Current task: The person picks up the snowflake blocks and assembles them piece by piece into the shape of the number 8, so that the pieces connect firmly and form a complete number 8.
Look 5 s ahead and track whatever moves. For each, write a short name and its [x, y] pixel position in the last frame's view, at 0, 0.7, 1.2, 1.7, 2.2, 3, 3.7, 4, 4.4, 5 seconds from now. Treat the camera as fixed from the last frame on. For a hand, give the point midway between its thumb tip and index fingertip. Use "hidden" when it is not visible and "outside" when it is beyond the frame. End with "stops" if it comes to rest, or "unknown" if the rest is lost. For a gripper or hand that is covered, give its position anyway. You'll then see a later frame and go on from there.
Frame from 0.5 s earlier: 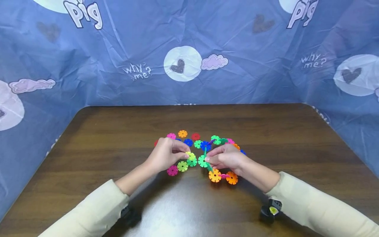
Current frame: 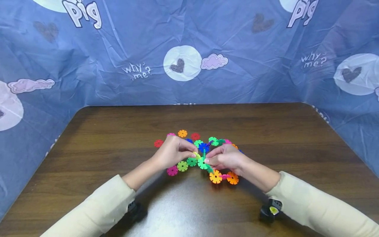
multicolored snowflake block assembly: [221, 161] [229, 157] [236, 159] [234, 160] [232, 160] [232, 162] [237, 183] [234, 173] stops
lime yellow snowflake block: [198, 156] [205, 152] [215, 154] [212, 157] [210, 157] [211, 155] [215, 163] [213, 154] [214, 148] [214, 152]
green snowflake block: [192, 161] [192, 161] [192, 161] [200, 152] [203, 151] [206, 149] [214, 155] [211, 146] [212, 141] [212, 145]
left hand: [196, 153] [198, 151] [192, 160] [198, 149] [200, 148] [203, 147] [208, 153] [206, 144] [199, 138] [198, 143]
right hand: [202, 157] [210, 155] [220, 156] [216, 158] [215, 159] [214, 157] [218, 146] [211, 144] stops

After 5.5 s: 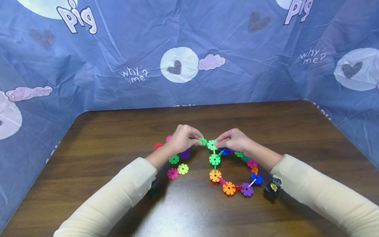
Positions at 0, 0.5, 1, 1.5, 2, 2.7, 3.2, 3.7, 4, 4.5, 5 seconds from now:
multicolored snowflake block assembly: [235, 170] [235, 172] [235, 172] [235, 174] [242, 171] [233, 174] [232, 175] [229, 176] [229, 177] [233, 178] [234, 179]
lime yellow snowflake block: [214, 151] [213, 154] [214, 154] [214, 156] [223, 152] [219, 153] [218, 153] [213, 155] [213, 156] [214, 159] [214, 160]
green snowflake block: [212, 145] [211, 147] [211, 147] [212, 149] [221, 146] [220, 146] [218, 147] [213, 149] [212, 149] [214, 151] [213, 152]
green snowflake block: [203, 141] [204, 143] [205, 143] [206, 144] [215, 141] [216, 140] [214, 140] [208, 142] [207, 142] [208, 146] [208, 146]
purple snowflake block: [185, 154] [185, 154] [185, 154] [185, 154] [185, 154] [185, 155] [185, 152] [198, 137] [200, 138] [201, 140] [203, 141]
left hand: [201, 140] [202, 142] [205, 143] [204, 143] [184, 151] [185, 153] [185, 149] [196, 134] [198, 134] [202, 137] [203, 138]

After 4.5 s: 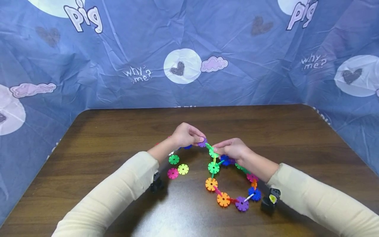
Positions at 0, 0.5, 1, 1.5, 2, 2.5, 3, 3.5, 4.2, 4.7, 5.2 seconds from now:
multicolored snowflake block assembly: [233, 180] [233, 181] [222, 174] [225, 179] [227, 179] [227, 179] [227, 179] [228, 181] stops
lime yellow snowflake block: [214, 160] [214, 162] [212, 151] [215, 157] [217, 157] [217, 158] [216, 158] [217, 159] [217, 160] [215, 162] [213, 162]
green snowflake block: [214, 153] [214, 154] [213, 144] [218, 149] [220, 150] [220, 151] [219, 151] [219, 152] [220, 154] [218, 155] [216, 155]
green snowflake block: [209, 147] [209, 148] [210, 138] [214, 142] [217, 142] [216, 143] [215, 143] [215, 144] [217, 146] [215, 147] [213, 147]
purple snowflake block: [202, 142] [204, 142] [207, 132] [210, 136] [213, 137] [213, 138] [212, 138] [212, 139] [213, 141] [212, 143] [210, 142]
red snowflake block: [197, 139] [197, 139] [197, 139] [197, 139] [197, 139] [199, 139] [203, 137] [206, 137] [207, 139] [205, 139] [203, 140]
blue snowflake block: [188, 146] [188, 146] [188, 146] [188, 146] [188, 146] [188, 146] [188, 146] [188, 146] [187, 146] [189, 140] [194, 137]
left hand: [202, 138] [204, 139] [203, 129] [207, 133] [197, 135] [196, 137] [201, 136] [205, 136] [186, 144] [187, 138] [192, 135]
right hand: [210, 147] [210, 148] [211, 140] [210, 134] [212, 134] [211, 136] [211, 135] [210, 136] [211, 138] stops

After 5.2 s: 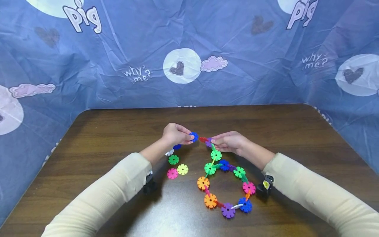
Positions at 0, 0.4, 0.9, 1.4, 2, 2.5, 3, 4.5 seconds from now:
multicolored snowflake block assembly: [226, 183] [226, 183] [226, 183] [226, 184] [214, 184] [217, 181] [220, 176] [217, 180]
purple snowflake block: [210, 142] [210, 142] [209, 142] [209, 143] [215, 147] [217, 144] [219, 140] [215, 144]
red snowflake block: [203, 140] [203, 139] [204, 139] [204, 140] [209, 142] [212, 139] [213, 136] [211, 139]
blue snowflake block: [194, 137] [195, 137] [196, 137] [197, 139] [203, 138] [205, 136] [207, 132] [204, 135]
lime yellow snowflake block: [182, 169] [182, 169] [182, 169] [182, 169] [182, 169] [182, 169] [184, 167] [199, 134]
left hand: [192, 135] [192, 135] [194, 136] [195, 136] [200, 135] [191, 154] [182, 163] [196, 133]
right hand: [209, 140] [209, 140] [208, 140] [208, 141] [206, 136] [206, 133] [207, 131] [204, 133]

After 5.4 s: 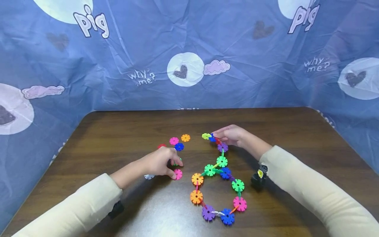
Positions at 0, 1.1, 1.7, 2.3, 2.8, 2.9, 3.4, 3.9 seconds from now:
multicolored snowflake block assembly: [217, 182] [219, 186] [219, 187] [218, 190] [217, 186] [217, 185] stops
lime yellow snowflake block: [216, 166] [218, 170] [217, 172] [215, 174] [214, 171] [214, 170] [219, 169] [221, 170]
green snowflake block: [222, 162] [224, 166] [223, 168] [221, 170] [221, 166] [221, 166] [226, 166] [228, 167]
green snowflake block: [223, 154] [225, 157] [224, 159] [222, 161] [222, 158] [222, 158] [228, 158] [230, 159]
purple snowflake block: [223, 147] [224, 151] [223, 152] [220, 154] [221, 151] [222, 151] [227, 152] [232, 153]
red snowflake block: [218, 142] [220, 145] [219, 146] [216, 149] [217, 145] [218, 144] [224, 145] [228, 146]
blue snowflake block: [212, 138] [214, 141] [212, 142] [210, 146] [212, 141] [212, 141] [218, 141] [224, 142]
lime yellow snowflake block: [206, 136] [207, 140] [206, 141] [203, 145] [205, 139] [206, 138] [212, 138] [217, 139]
pink snowflake block: [178, 174] [193, 144] [198, 142] [195, 145] [198, 138] [198, 137] [205, 137] [211, 137]
left hand: [179, 169] [191, 142] [196, 139] [193, 141] [195, 136] [195, 136] [198, 136] [178, 159]

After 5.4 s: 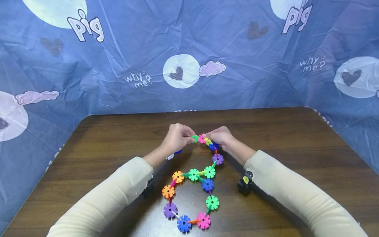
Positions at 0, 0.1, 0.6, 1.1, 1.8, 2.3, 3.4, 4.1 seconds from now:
multicolored snowflake block assembly: [194, 184] [194, 184] [186, 183] [184, 184] [188, 181] [189, 181] [185, 181] [191, 180]
lime yellow snowflake block: [201, 173] [201, 173] [193, 173] [192, 175] [196, 172] [198, 173] [194, 172] [201, 172]
green snowflake block: [210, 172] [208, 171] [202, 172] [200, 174] [205, 172] [206, 173] [202, 173] [209, 173]
green snowflake block: [214, 165] [213, 165] [207, 166] [205, 166] [210, 165] [211, 167] [208, 167] [215, 167]
purple snowflake block: [218, 159] [217, 159] [210, 160] [210, 162] [215, 160] [216, 162] [214, 163] [220, 163]
red snowflake block: [216, 151] [215, 151] [209, 152] [208, 154] [214, 152] [215, 154] [213, 155] [219, 155]
blue snowflake block: [213, 146] [212, 146] [207, 148] [205, 149] [213, 146] [214, 148] [213, 149] [218, 149]
lime yellow snowflake block: [208, 142] [208, 141] [202, 143] [200, 143] [207, 141] [209, 143] [208, 143] [212, 143]
orange snowflake block: [183, 141] [183, 141] [183, 141] [183, 141] [183, 141] [184, 139] [188, 139] [193, 139]
left hand: [193, 137] [193, 136] [189, 138] [187, 139] [189, 135] [183, 138] [187, 136] [191, 138]
right hand: [202, 135] [202, 136] [196, 138] [194, 138] [200, 135] [200, 136] [202, 137] [200, 134]

